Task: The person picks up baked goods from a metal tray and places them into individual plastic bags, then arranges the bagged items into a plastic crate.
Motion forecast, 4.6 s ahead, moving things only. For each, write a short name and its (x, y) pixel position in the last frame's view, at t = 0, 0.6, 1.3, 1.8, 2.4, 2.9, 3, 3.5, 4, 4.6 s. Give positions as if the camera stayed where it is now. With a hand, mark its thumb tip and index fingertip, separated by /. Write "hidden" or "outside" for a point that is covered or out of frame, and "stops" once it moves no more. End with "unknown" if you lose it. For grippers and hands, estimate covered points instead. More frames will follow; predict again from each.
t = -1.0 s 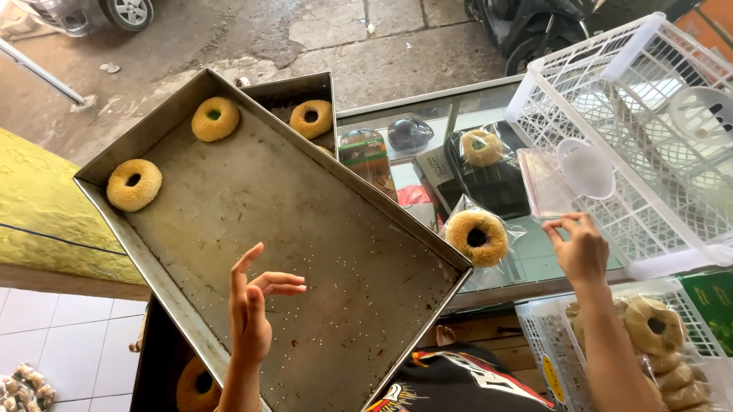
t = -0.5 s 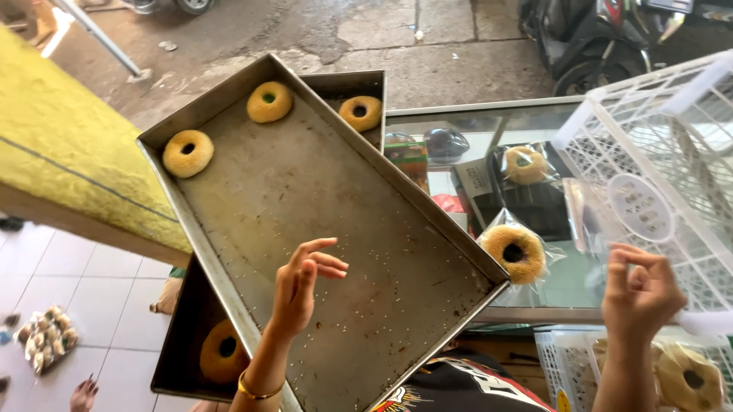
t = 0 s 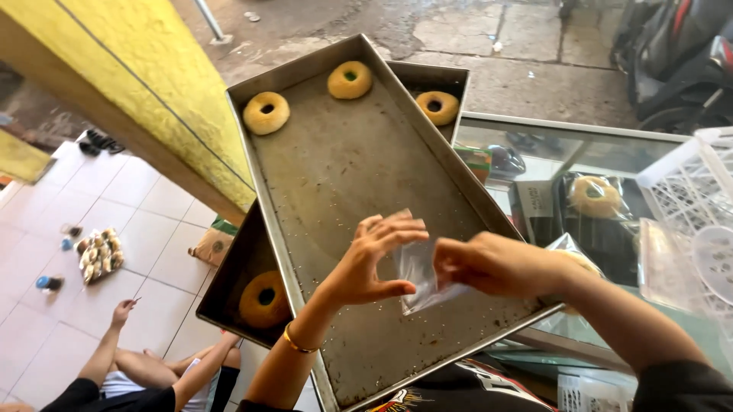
clear plastic bag: (426, 277) (363, 222) (387, 262) (413, 264) (382, 226) (389, 217) (388, 217) (391, 207) (391, 205) (387, 221)
left hand: (417, 286)/(417, 228) (367, 215)/(360, 220) (372, 229)/(362, 202) (373, 247)/(397, 233) (366, 228)/(374, 204) (367, 225)/(371, 203) (367, 227)/(372, 208) (365, 231)/(361, 194) stops
right hand: (446, 275)/(448, 268) (371, 191)/(383, 164) (389, 232)/(395, 228) (407, 232)/(418, 223) (396, 247)/(385, 228) (402, 233)/(400, 193) (401, 233)/(400, 186) (407, 257)/(386, 225) (389, 227)/(389, 225) (458, 226)/(444, 224)

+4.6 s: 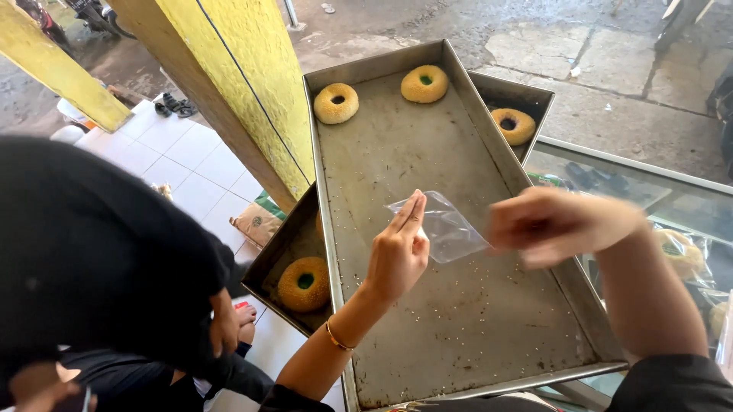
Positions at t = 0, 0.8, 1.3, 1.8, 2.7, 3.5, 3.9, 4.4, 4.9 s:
clear plastic bag: (441, 228) (443, 218) (439, 207) (437, 206) (440, 215) (438, 215) (427, 216) (444, 218) (460, 227)
donut with green filling: (424, 84) (424, 84) (421, 67) (409, 62) (431, 93) (492, 245) (502, 214) (507, 221) (535, 218)
left hand: (420, 234)/(423, 195) (417, 229)/(420, 190) (414, 224)/(416, 183) (415, 223)/(417, 183) (414, 226)/(415, 187) (420, 235)/(419, 192) (435, 237)/(436, 198) (449, 246)/(458, 204) (468, 241)/(483, 204)
right hand: (526, 250)/(507, 243) (451, 107)/(447, 88) (434, 79)/(456, 64) (425, 76)/(434, 70) (438, 105)/(448, 94) (527, 247)/(487, 234) (532, 257)/(505, 227) (499, 279)/(495, 231) (493, 259)/(491, 223)

